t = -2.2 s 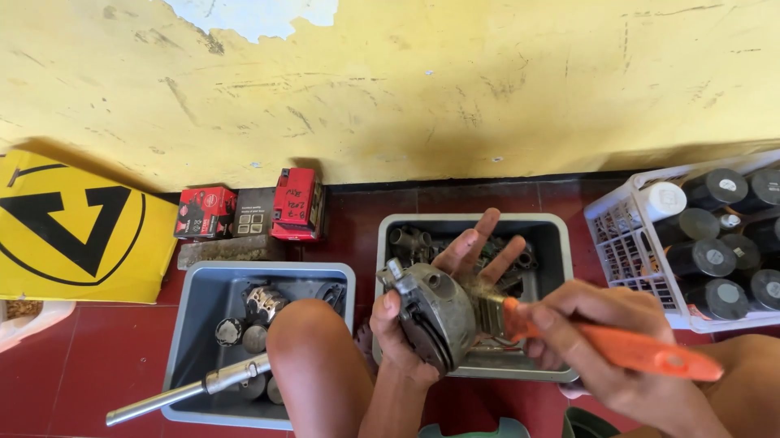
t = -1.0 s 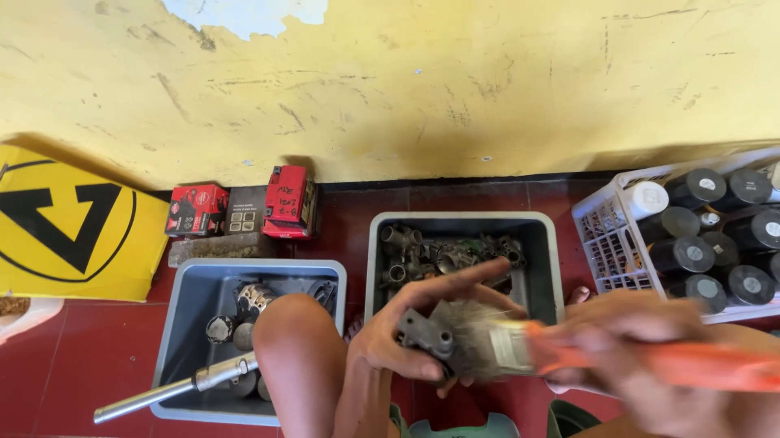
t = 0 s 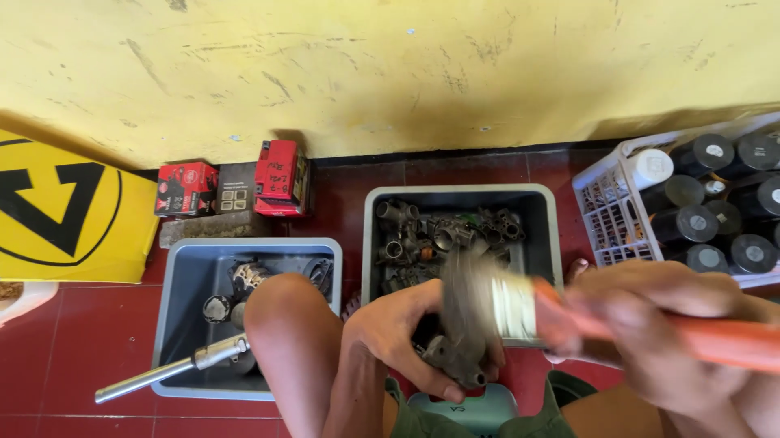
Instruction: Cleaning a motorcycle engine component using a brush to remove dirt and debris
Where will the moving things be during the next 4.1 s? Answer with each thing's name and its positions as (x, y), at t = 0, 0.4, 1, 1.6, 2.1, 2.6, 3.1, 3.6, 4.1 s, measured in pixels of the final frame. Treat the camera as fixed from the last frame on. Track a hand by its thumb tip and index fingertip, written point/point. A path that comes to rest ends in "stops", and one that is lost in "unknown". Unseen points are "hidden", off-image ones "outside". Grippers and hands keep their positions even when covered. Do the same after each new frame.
orange-handled paintbrush: (603, 321) (572, 235) (500, 285) (464, 311) stops
round gray metal engine housing with spring: (453, 350) (444, 305) (375, 263) (407, 248) (419, 254) (450, 228) (453, 212) (450, 224) (458, 223)
small silver adjuster bolt: hidden hidden hidden hidden hidden (561, 181) (529, 199) (502, 228) (503, 225)
left hand: (459, 404)/(493, 371) (464, 346)/(487, 296) (326, 235)/(375, 208) (444, 235)/(412, 221) (457, 248)/(419, 226) (494, 236)/(457, 205) (481, 223)/(452, 187) (489, 236)/(435, 196) (491, 229)/(450, 192)
right hand: (618, 295)/(619, 321) (537, 211)/(543, 233) (488, 302)/(491, 301) (517, 288)/(517, 285) (522, 295)/(529, 293) (584, 177)/(566, 172) (536, 210)/(529, 187) (528, 228)/(509, 215) (536, 227)/(515, 218)

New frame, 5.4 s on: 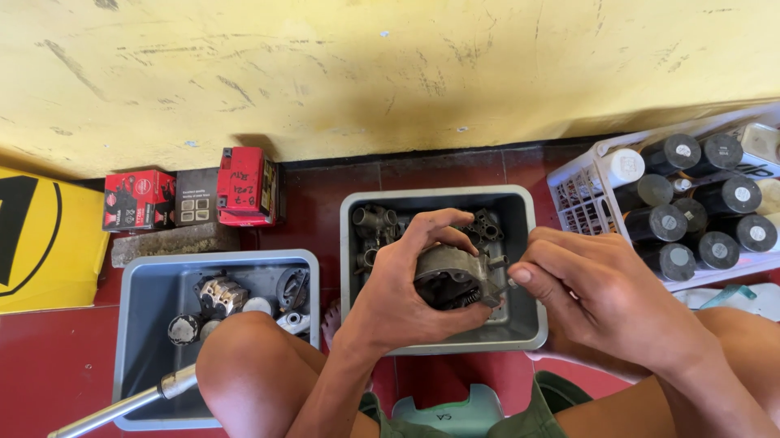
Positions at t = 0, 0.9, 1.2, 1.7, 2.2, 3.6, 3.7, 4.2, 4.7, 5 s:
round gray metal engine housing with spring: (453, 277) (456, 280) (459, 283) (459, 276) (459, 277) (457, 316) (459, 313) (461, 278) (462, 267) (459, 266)
small silver adjuster bolt: (507, 286) (504, 289) (509, 285) (517, 276) (519, 277) hidden hidden (534, 267) (526, 258) (523, 258)
left hand: (489, 310)/(468, 220) (492, 311)/(473, 224) (493, 314)/(479, 227) (497, 305)/(474, 221) (496, 307)/(476, 222) (439, 242)/(497, 252) (426, 227)/(493, 246) (474, 274)/(470, 242) (465, 252)/(474, 232) (461, 249)/(468, 222)
right hand: (516, 271)/(554, 289) (513, 272)/(557, 305) (502, 283)/(548, 297) (523, 282)/(514, 267) (526, 261)/(544, 300) (520, 279)/(504, 264) (507, 265)/(538, 294) (529, 225)/(545, 244) (522, 233)/(525, 226) (521, 233)/(525, 234)

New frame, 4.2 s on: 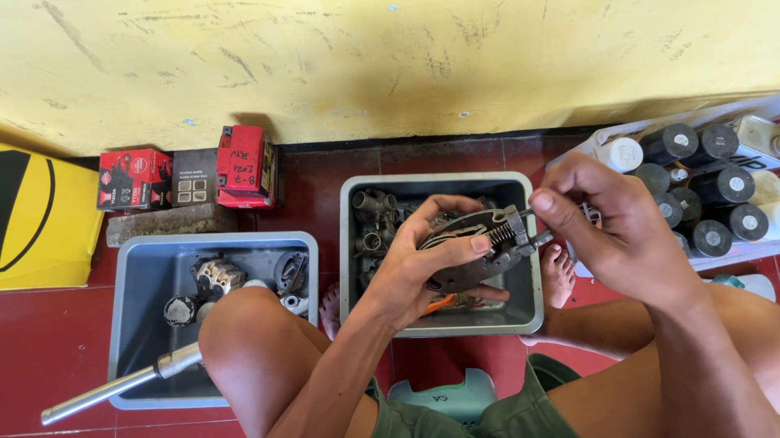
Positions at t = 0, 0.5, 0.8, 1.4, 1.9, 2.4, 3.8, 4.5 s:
round gray metal engine housing with spring: (469, 249) (470, 240) (466, 239) (471, 241) (469, 238) (469, 238) (465, 236) (455, 234)
small silver adjuster bolt: (542, 238) (534, 230) (531, 231) (532, 232) (531, 232) (531, 232) (527, 226) (517, 217)
left hand: (483, 244)/(478, 216) (474, 223)/(482, 206) (471, 220)/(476, 197) (471, 222)/(477, 199) (470, 222)/(472, 197) (471, 224)/(469, 197) (464, 216)/(466, 197) (453, 209)/(456, 196)
right hand: (539, 197)/(553, 216) (531, 206)/(533, 199) (530, 206)/(533, 208) (534, 190)/(540, 215) (533, 194)/(540, 209) (527, 198)/(534, 208) (605, 174)/(515, 166) (470, 212)/(460, 209)

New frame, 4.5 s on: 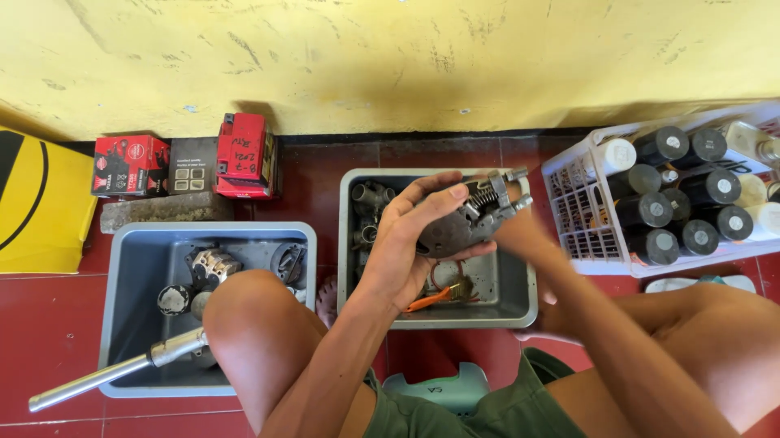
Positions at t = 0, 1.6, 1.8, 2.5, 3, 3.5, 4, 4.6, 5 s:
orange-handled paintbrush: (441, 296) (599, 192) (539, 213) (538, 171) (435, 309) (455, 298) stops
round gray metal engine housing with spring: (461, 219) (440, 203) (427, 216) (404, 198) (427, 197) (451, 211) (460, 222) (465, 222) (468, 222)
small silver adjuster bolt: (522, 203) hidden hidden (453, 152) (472, 149) (505, 180) (511, 194) (519, 209) (521, 208)
left hand: (460, 193)/(461, 183) (393, 177)/(421, 157) (385, 198)/(401, 145) (353, 159)/(402, 140) (405, 167)/(432, 144) (439, 180)/(457, 161) (451, 193)/(470, 177) (457, 193)/(475, 176) (461, 192)/(477, 178)
right hand: (470, 204)/(460, 201) (508, 167)/(542, 179) (473, 208)/(491, 188) (512, 190)/(520, 186) (445, 317)/(439, 300) (530, 154)/(521, 130) (509, 166)/(503, 171) (522, 168)/(519, 191) (517, 164)/(524, 183)

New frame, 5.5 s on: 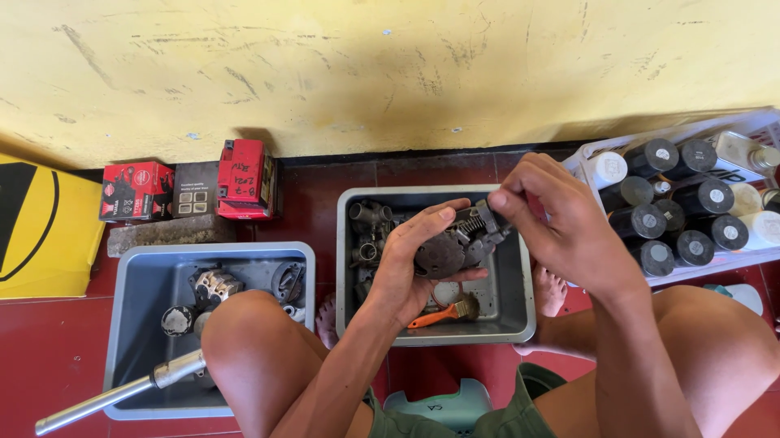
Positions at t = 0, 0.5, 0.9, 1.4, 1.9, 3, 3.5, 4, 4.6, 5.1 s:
round gray metal engine housing with spring: (453, 243) (451, 240) (455, 244) (450, 243) (441, 234) (455, 240) (399, 164) (142, 259) (227, 267) (238, 272)
left hand: (450, 213)/(471, 204) (443, 209)/(470, 203) (447, 213)/(473, 208) (445, 216)/(461, 205) (423, 200)/(459, 196) (462, 220)/(463, 204) (391, 204)/(392, 160) (137, 286)/(117, 259) (219, 271)/(203, 293) (238, 270)/(217, 288)
right hand: (494, 196)/(507, 211) (496, 192)/(499, 202) (496, 197)/(504, 213) (487, 192)/(510, 221) (481, 198)/(485, 208) (498, 185)/(509, 223) (417, 194)/(429, 169) (132, 243)/(150, 221) (271, 241)/(270, 255) (277, 255)/(275, 271)

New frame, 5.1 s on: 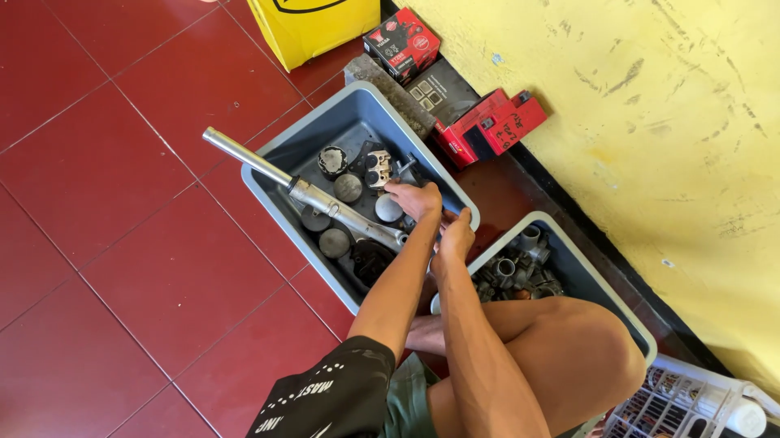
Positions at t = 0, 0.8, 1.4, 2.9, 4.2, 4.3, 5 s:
round gray metal engine housing with spring: (412, 183) (412, 175) (421, 184) (429, 192) stops
left hand: (426, 186)/(398, 180) (419, 186)/(395, 175) (421, 183)/(407, 166) (700, 399)/(683, 360) (680, 348)/(677, 305) (680, 346)/(676, 304) (669, 348)/(672, 312)
right hand: (467, 209)/(444, 213) (464, 208)/(441, 212) (438, 213)/(435, 212) (630, 364)/(622, 360) (549, 341)/(569, 339) (547, 344)/(567, 343) (532, 352)/(572, 360)

